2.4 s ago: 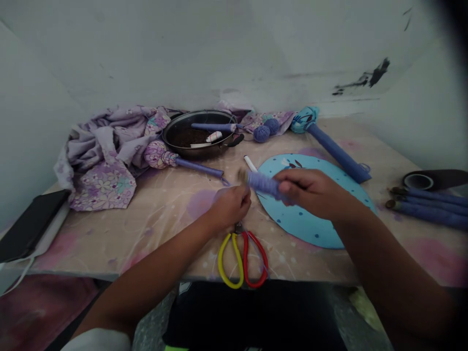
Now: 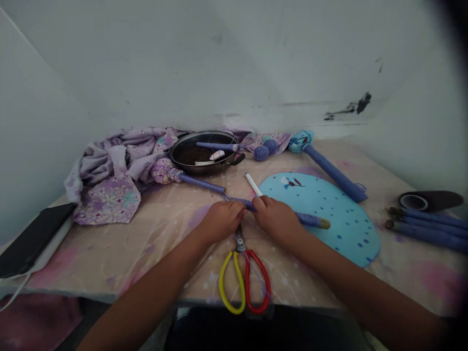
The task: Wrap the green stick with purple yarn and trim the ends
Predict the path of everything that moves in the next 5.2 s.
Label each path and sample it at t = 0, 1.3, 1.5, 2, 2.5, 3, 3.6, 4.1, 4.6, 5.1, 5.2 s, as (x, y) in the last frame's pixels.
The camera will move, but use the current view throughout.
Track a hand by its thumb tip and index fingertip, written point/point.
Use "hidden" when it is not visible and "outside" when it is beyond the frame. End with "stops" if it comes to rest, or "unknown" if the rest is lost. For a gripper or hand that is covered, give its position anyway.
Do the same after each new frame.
green stick wrapped in purple yarn: (276, 212) (255, 207) (247, 201) (238, 197) (231, 199) (238, 190) (239, 194) (241, 194) (240, 190) (242, 197) (243, 196)
left hand: (243, 213)/(242, 215) (244, 197)/(236, 205) (233, 190)/(223, 198) (223, 185)/(216, 195) (217, 182)/(212, 190) (219, 183)/(220, 187) (223, 186)/(220, 187) (224, 186)/(225, 188) stops
right hand: (255, 210)/(253, 205) (252, 214)/(258, 205) (264, 199)/(269, 214) (270, 188)/(267, 195) (268, 188)/(264, 200) (269, 192)/(275, 185) (274, 183)/(271, 189) (278, 180)/(273, 186) (278, 180)/(278, 184) (281, 179)/(275, 187) (279, 180)/(273, 195)

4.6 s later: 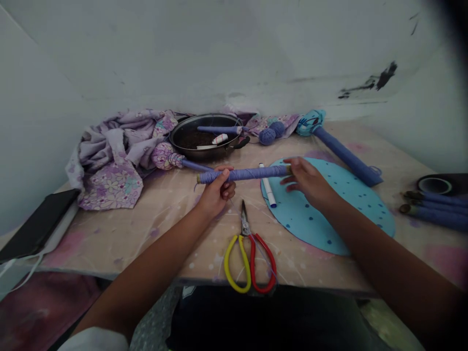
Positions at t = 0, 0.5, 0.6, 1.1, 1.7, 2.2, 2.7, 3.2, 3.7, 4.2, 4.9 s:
green stick wrapped in purple yarn: (245, 174) (248, 181) (248, 181) (244, 174) (250, 175) (255, 178) (247, 177) (245, 179) (246, 181) (231, 173) (228, 174)
scissors with red and yellow handles: (248, 247) (248, 247) (248, 247) (248, 247) (248, 247) (248, 247) (248, 247) (248, 247) (248, 247) (248, 247) outside
left hand: (230, 170)/(230, 171) (228, 169)/(230, 171) (228, 169)/(230, 171) (228, 169)/(232, 169) (233, 176)/(234, 170) (235, 180)/(237, 172) (232, 174)/(232, 172) (231, 173)/(233, 173) (231, 173)/(233, 172) (219, 163)/(217, 171) (218, 163)/(216, 170)
right hand: (287, 163)/(286, 168) (290, 161)/(282, 171) (288, 163)/(280, 180) (286, 162)/(285, 173) (293, 158)/(289, 167) (296, 157)/(290, 168) (286, 167)/(284, 170) (286, 164)/(284, 181) (288, 164)/(282, 172) (260, 246)/(253, 229) outside

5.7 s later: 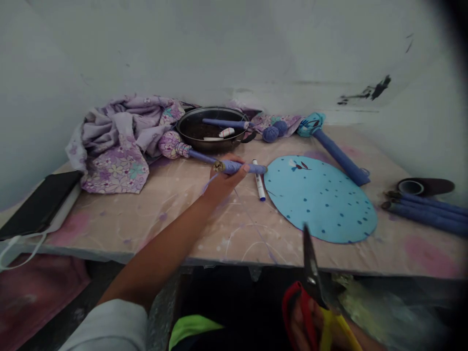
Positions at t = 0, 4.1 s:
scissors with red and yellow handles: (318, 297) (222, 197)
right hand: (295, 317)/(288, 333) (218, 203)/(225, 206)

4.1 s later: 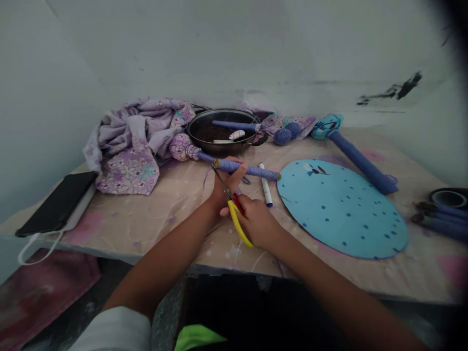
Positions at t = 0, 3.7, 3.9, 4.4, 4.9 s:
green stick wrapped in purple yarn: hidden (245, 169) (247, 168) (257, 168) (252, 171)
scissors with red and yellow handles: (232, 202) (309, 174) (301, 175) (299, 167) (299, 167)
right hand: (228, 208)/(235, 212) (306, 174)/(317, 180) (303, 177)/(309, 178) (301, 173)/(298, 171) (295, 174)/(299, 176)

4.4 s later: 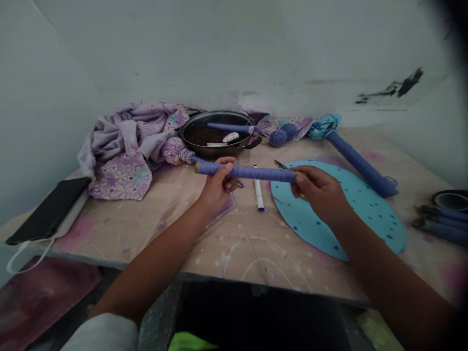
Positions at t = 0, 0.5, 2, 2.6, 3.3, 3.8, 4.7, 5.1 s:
green stick wrapped in purple yarn: (247, 173) (243, 175) (247, 178) (241, 177) (255, 176) (256, 176) (254, 177) (247, 178)
left hand: (232, 164)/(231, 164) (237, 167)/(236, 168) (241, 172)/(241, 173) (229, 164)/(239, 165) (245, 174)/(247, 172) (244, 173)/(247, 170) (245, 177)/(248, 172) (245, 176)/(244, 174)
right hand: (292, 177)/(290, 176) (287, 179)/(291, 180) (288, 181)/(298, 178) (286, 179)/(280, 197) (293, 180)/(305, 173) (294, 178)/(300, 169) (299, 170)/(297, 183) (297, 172)/(290, 184)

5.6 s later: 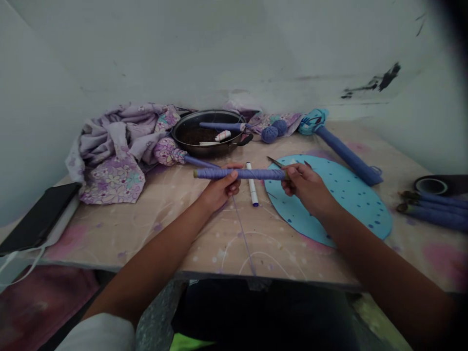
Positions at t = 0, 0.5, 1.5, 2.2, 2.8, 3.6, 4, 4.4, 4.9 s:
right hand: (286, 167)/(284, 171) (285, 170)/(284, 165) (283, 170)/(279, 176) (278, 181)/(281, 175) (285, 168)/(278, 180) (281, 174)/(282, 169) (283, 176)/(289, 169) (280, 179)/(290, 172) (277, 177)/(277, 180)

